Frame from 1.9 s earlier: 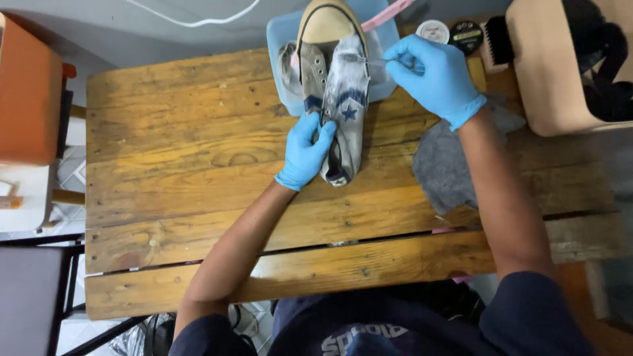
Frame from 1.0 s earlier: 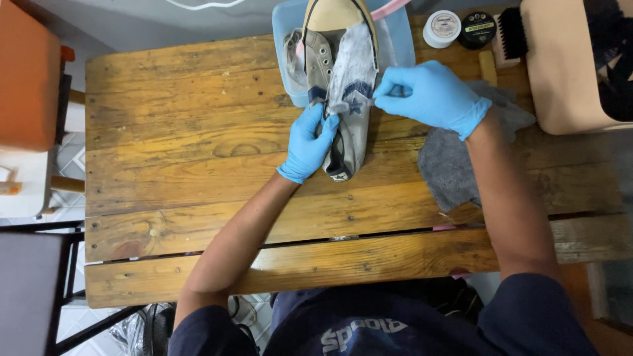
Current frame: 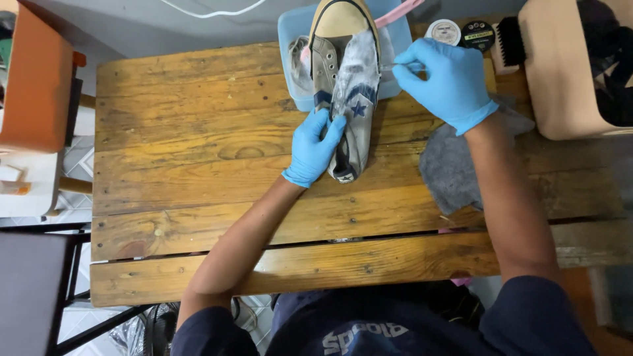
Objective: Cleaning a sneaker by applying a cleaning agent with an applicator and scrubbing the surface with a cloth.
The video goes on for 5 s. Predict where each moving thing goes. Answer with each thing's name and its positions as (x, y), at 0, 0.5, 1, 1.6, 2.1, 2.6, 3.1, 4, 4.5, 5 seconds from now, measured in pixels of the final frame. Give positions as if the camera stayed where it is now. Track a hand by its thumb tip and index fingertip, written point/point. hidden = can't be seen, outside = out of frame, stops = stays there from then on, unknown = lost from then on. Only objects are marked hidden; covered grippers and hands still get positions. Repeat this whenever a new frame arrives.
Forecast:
clear-handled toothbrush: (381, 66) (392, 82) (395, 67) (393, 81) (396, 94) (389, 80) (387, 87) (385, 113) (381, 119) (388, 53)
right hand: (400, 63)/(402, 63) (412, 71)/(416, 79) (416, 67)/(424, 71) (408, 81)/(416, 87) (415, 92)/(426, 97) (406, 80)/(409, 80) (399, 84)/(403, 86) (400, 109)/(402, 110) (393, 114)/(405, 118) (405, 50)/(407, 58)

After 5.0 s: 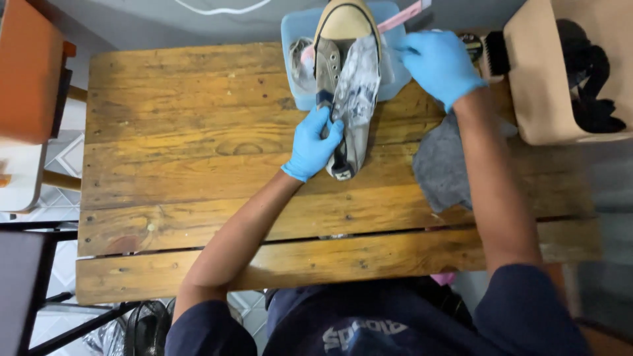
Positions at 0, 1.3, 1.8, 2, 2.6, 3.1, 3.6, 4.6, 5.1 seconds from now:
clear-handled toothbrush: (388, 53) (388, 95) (390, 93) (385, 109) (395, 84) (386, 92) (373, 90) (379, 71) (376, 77)
right hand: (405, 51)/(406, 59) (403, 93)/(402, 89) (403, 92)/(401, 88) (399, 106)/(396, 103) (411, 82)/(411, 83) (403, 90)/(402, 89) (387, 91)/(403, 104) (392, 76)/(407, 90) (390, 83)/(411, 101)

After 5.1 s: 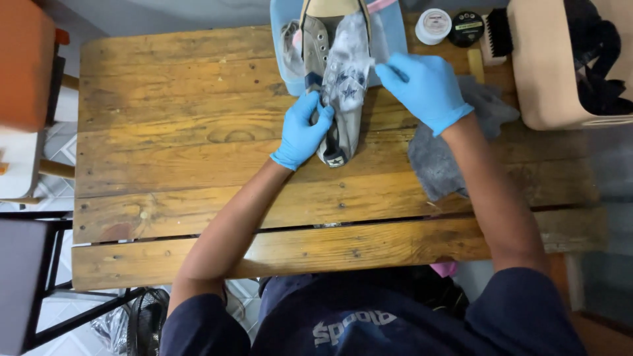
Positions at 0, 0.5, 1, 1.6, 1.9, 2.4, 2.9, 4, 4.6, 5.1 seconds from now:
clear-handled toothbrush: (367, 61) (373, 56) (387, 67) (375, 100) (387, 82) (381, 84) (364, 86) (362, 91) (361, 103) (383, 101)
right hand: (382, 67)/(403, 86) (389, 61)/(405, 78) (406, 68)/(403, 75) (389, 97)/(395, 107) (402, 79)/(406, 80) (394, 81)/(399, 81) (379, 85)/(393, 93) (377, 93)/(386, 98) (375, 100)/(401, 108) (399, 92)/(433, 101)

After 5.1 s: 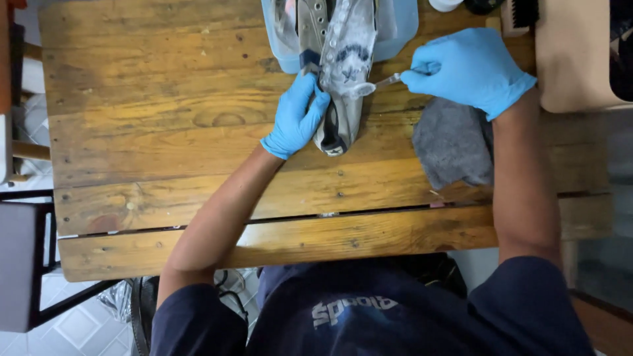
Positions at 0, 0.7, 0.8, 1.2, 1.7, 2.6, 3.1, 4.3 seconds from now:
clear-handled toothbrush: (389, 81) (373, 85) (373, 82) (390, 66) (379, 61) (384, 47) (384, 59) (367, 45)
right hand: (407, 72)/(446, 82) (390, 79)/(419, 92) (391, 78)/(410, 98) (409, 69)/(408, 63) (402, 61)/(411, 53) (398, 44)/(405, 45) (398, 59)/(408, 61) (381, 50)/(395, 66)

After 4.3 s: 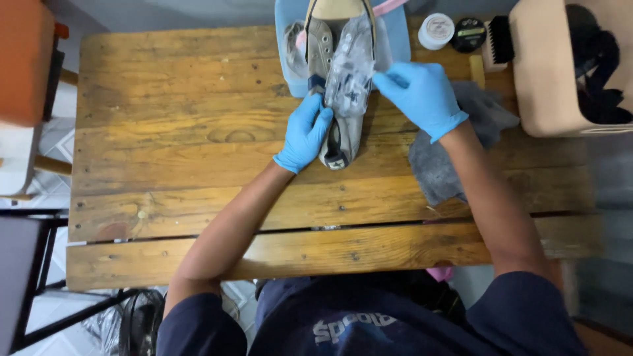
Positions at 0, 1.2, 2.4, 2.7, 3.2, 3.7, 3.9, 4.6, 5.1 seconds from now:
clear-handled toothbrush: (366, 73) (380, 56) (385, 50) (373, 68) (373, 79) (390, 75) (378, 91) (369, 108) (377, 99)
right hand: (378, 77)/(391, 91) (396, 56)/(414, 67) (399, 56)/(420, 68) (386, 70)/(405, 76) (382, 83)/(400, 85) (399, 79)/(398, 70) (392, 93)/(389, 84) (386, 98)/(396, 100) (392, 89)/(401, 88)

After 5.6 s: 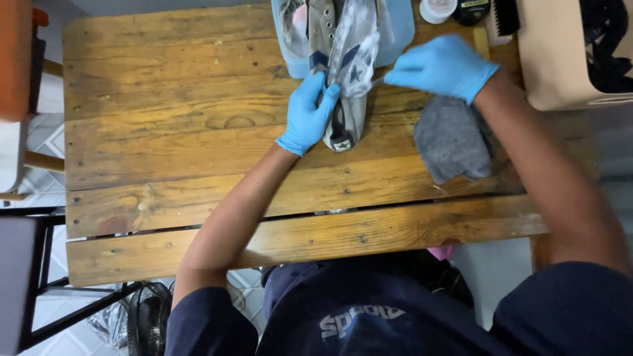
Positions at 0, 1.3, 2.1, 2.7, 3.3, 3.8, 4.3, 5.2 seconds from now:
clear-handled toothbrush: (378, 81) (398, 17) (373, 46) (373, 25) (365, 61) (380, 77) (392, 57) (376, 90)
right hand: (394, 70)/(404, 69) (407, 15)/(417, 20) (390, 47)/(369, 39) (384, 26)/(401, 26) (375, 64)/(412, 77) (391, 78)/(422, 100) (409, 61)/(401, 53) (385, 82)/(393, 88)

